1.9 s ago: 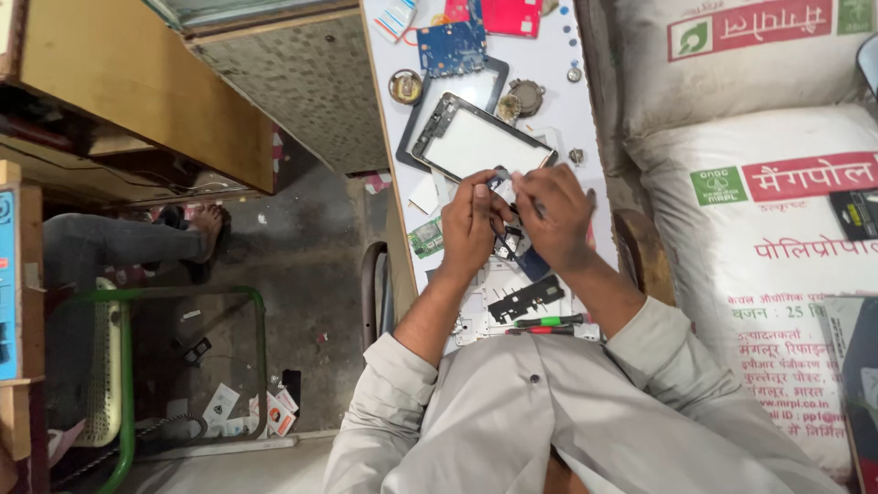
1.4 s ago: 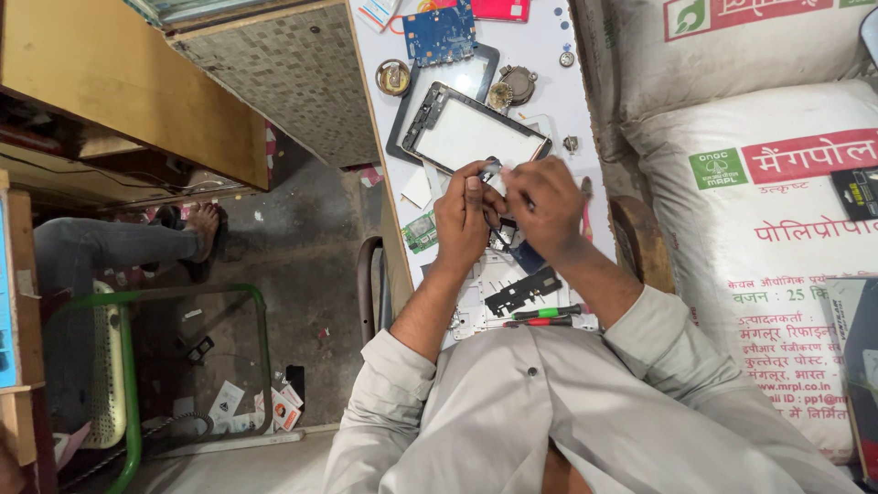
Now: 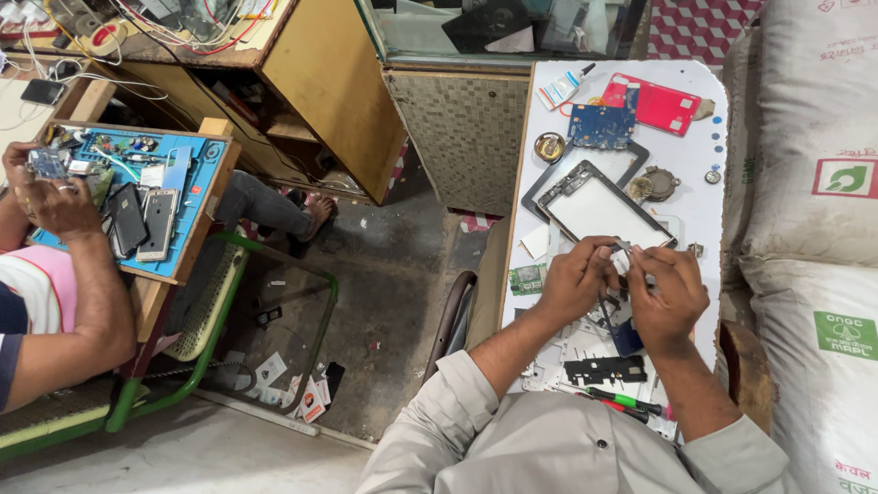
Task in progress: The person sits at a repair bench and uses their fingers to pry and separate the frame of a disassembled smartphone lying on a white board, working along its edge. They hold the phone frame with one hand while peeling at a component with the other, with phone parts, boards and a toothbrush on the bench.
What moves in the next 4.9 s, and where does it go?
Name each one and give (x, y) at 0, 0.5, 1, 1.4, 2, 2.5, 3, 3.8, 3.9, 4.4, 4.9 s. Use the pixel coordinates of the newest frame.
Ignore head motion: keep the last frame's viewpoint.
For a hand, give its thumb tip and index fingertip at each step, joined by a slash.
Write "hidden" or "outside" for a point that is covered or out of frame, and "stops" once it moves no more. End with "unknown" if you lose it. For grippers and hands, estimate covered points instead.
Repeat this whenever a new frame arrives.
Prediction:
right hand: (631, 257)/(636, 253) (629, 256)/(634, 254) (629, 254)/(634, 254) (621, 260)/(626, 267) (621, 261)/(625, 260) (616, 262)/(622, 255) (617, 262)/(618, 254) (625, 258)/(624, 253) stops

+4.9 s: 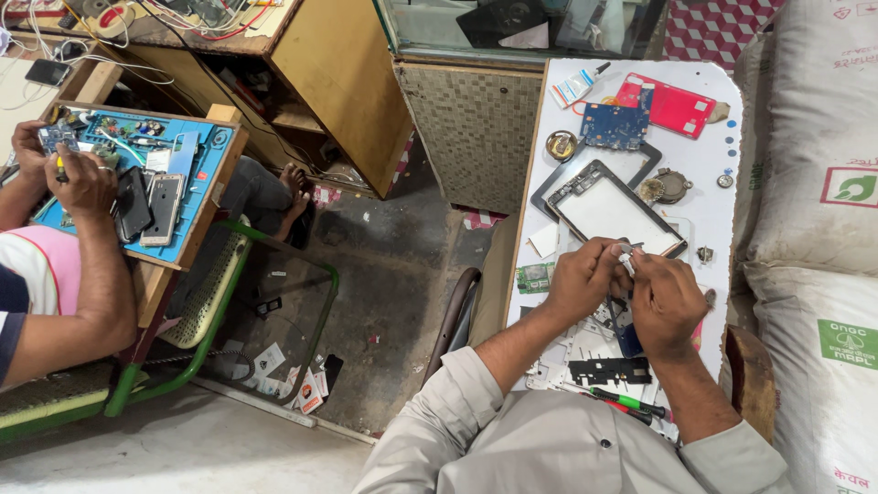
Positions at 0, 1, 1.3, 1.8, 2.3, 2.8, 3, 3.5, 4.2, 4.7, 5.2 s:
left hand: (618, 248)/(625, 251) (620, 252)/(622, 260) (616, 264)/(617, 273) (620, 269)/(618, 272) (618, 265)/(623, 271) (609, 262)/(615, 266) (607, 264)/(614, 265) (604, 268)/(617, 265) (601, 269)/(622, 260) (608, 264)/(620, 252) (615, 257)/(628, 248)
right hand: (637, 260)/(636, 253) (640, 263)/(644, 263) (635, 275)/(644, 273) (633, 274)/(647, 271) (633, 272)/(647, 273) (627, 276)/(638, 275) (634, 274)/(645, 272) (632, 280)/(640, 275) (637, 277)/(644, 274) (637, 267)/(644, 269) (648, 256)/(652, 259)

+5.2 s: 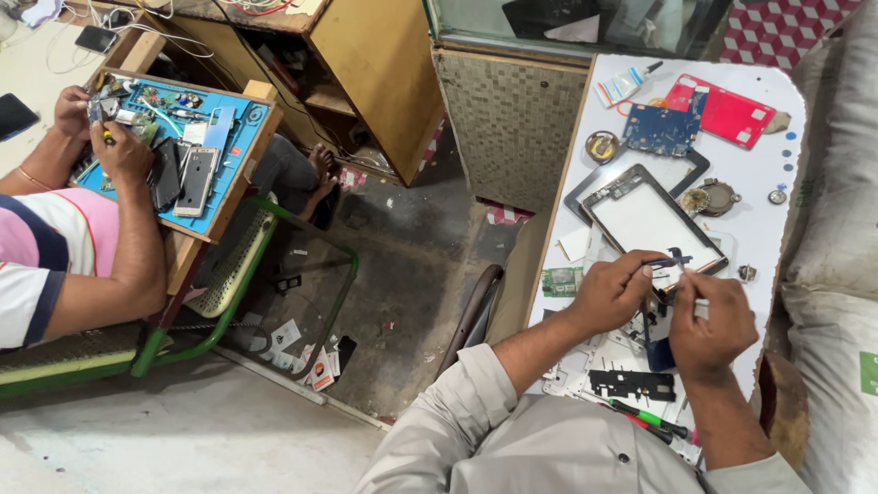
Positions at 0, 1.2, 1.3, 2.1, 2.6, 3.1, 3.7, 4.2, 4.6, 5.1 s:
right hand: (686, 271)/(691, 275) (686, 274)/(694, 258) (680, 276)/(687, 261) (675, 278)/(685, 263) (673, 280)/(681, 263) (671, 278)/(679, 264) (672, 277)/(678, 262) (669, 278)/(672, 267) (671, 277)/(673, 266) (677, 275)/(679, 264)

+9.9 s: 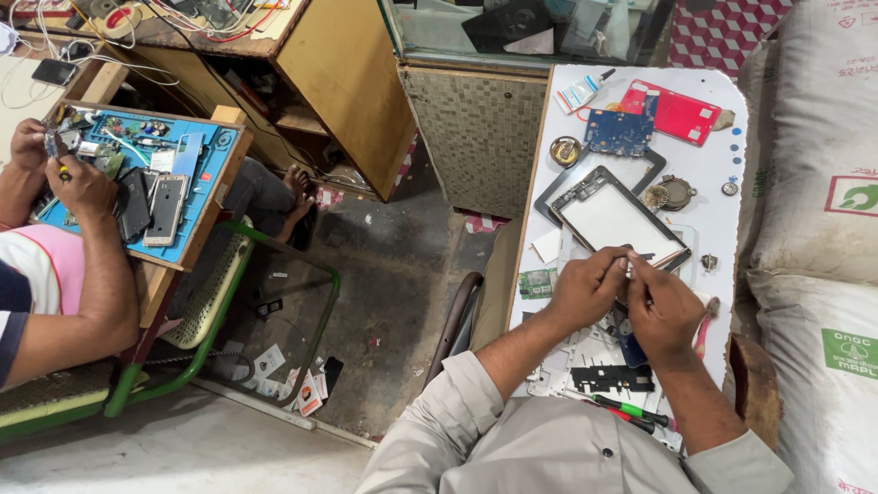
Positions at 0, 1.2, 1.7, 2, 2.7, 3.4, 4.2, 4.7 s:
left hand: (624, 261)/(632, 252) (624, 253)/(631, 245) (626, 252)/(632, 244) (626, 252)/(632, 244) (626, 253)/(630, 247) (625, 255)/(632, 248) (622, 271)/(630, 261) (610, 271)/(616, 265)
right hand: (636, 269)/(634, 254) (638, 260)/(639, 242) (641, 258)/(641, 240) (642, 259)/(642, 241) (646, 258)/(645, 239) (646, 259)/(646, 240) (644, 273)/(642, 255) (637, 279)/(637, 258)

